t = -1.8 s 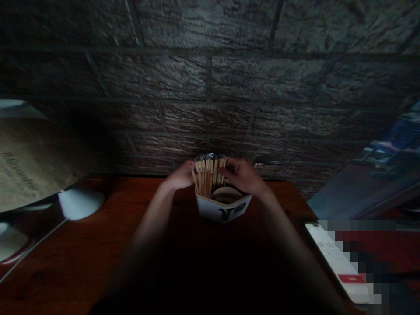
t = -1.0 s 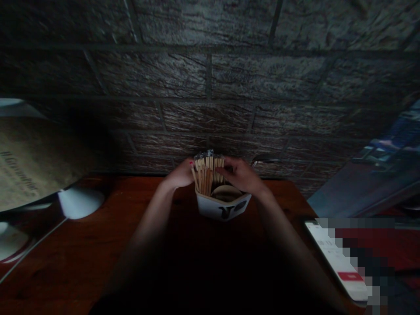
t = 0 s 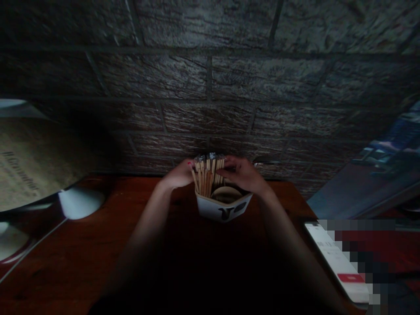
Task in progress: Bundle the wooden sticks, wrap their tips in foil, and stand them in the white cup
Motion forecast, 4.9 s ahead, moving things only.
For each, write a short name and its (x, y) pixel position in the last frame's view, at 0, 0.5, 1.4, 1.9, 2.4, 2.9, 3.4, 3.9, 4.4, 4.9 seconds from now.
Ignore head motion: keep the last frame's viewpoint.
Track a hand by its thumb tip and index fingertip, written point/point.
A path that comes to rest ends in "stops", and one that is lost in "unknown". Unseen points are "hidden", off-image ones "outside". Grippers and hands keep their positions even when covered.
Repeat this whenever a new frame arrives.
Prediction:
left hand: (212, 178)/(214, 175) (215, 176)/(217, 171) (207, 175)/(210, 175) (205, 172)/(210, 168) (208, 172)/(207, 171) (207, 166)/(213, 166) (210, 170)/(213, 169) (212, 176)/(217, 170) (214, 174)/(214, 171) (211, 171)/(211, 170)

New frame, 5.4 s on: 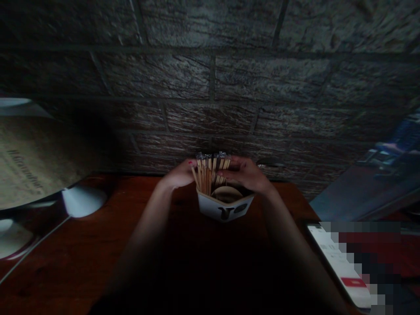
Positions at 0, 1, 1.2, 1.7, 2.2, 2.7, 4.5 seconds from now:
bundle of wrapped wooden chopsticks: (214, 169) (213, 168) (214, 168) (214, 168) (213, 169) (212, 169) (203, 166)
left hand: (215, 180)/(217, 175) (215, 175)/(216, 168) (217, 175)/(216, 172) (218, 175)/(217, 172) (214, 176)/(215, 170) (214, 178)/(216, 174) (206, 173)/(209, 169)
right hand: (219, 175)/(216, 165) (220, 170)/(213, 163) (220, 170)/(214, 163) (219, 169)/(214, 166) (218, 170)/(213, 165) (215, 170)/(212, 165) (268, 233)/(267, 234)

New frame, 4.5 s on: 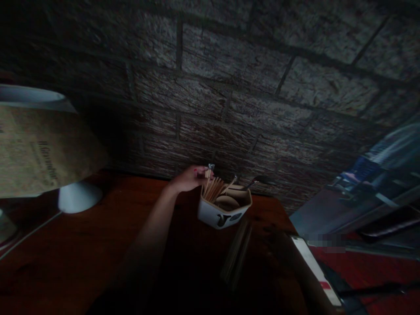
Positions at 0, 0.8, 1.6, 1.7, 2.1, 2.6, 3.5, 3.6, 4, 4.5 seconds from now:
bundle of wrapped wooden chopsticks: (209, 175) (215, 175) (223, 178) (221, 178) stops
left hand: (212, 182)/(214, 179) (214, 176)/(216, 173) (219, 178)/(219, 171) (219, 179)/(219, 172) (219, 175)/(221, 172) (218, 174)/(220, 171) (217, 176)/(219, 176) stops
right hand: (258, 239)/(257, 240) (220, 176)/(219, 180) (224, 175)/(222, 176) (222, 176)/(220, 177) (223, 173)/(219, 174) (223, 172)/(218, 172) (218, 178)/(217, 180) (218, 179)/(217, 181) (223, 178)/(219, 178) (221, 178)/(219, 180)

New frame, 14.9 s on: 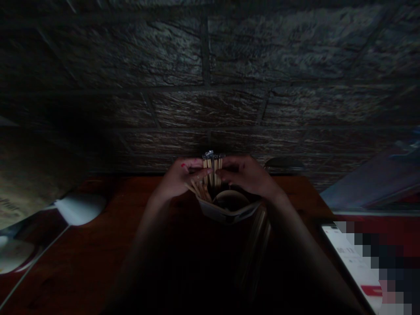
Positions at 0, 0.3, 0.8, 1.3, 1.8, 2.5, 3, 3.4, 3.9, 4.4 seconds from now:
left hand: (214, 171)/(218, 168) (214, 171)/(217, 169) (213, 174)/(216, 169) (207, 171)/(206, 169) (208, 169)/(206, 164) (208, 172)/(210, 166) (210, 172)/(210, 167) (210, 174)/(211, 168) (209, 173)/(208, 161) (212, 172)/(212, 159)
right hand: (218, 173)/(215, 174) (217, 171)/(213, 173) (217, 174)/(213, 173) (217, 175)/(213, 166) (217, 174)/(212, 168) (212, 174)/(208, 169) (211, 174)/(209, 167) (212, 177)/(210, 167) (217, 177)/(215, 166) (219, 175)/(218, 168)

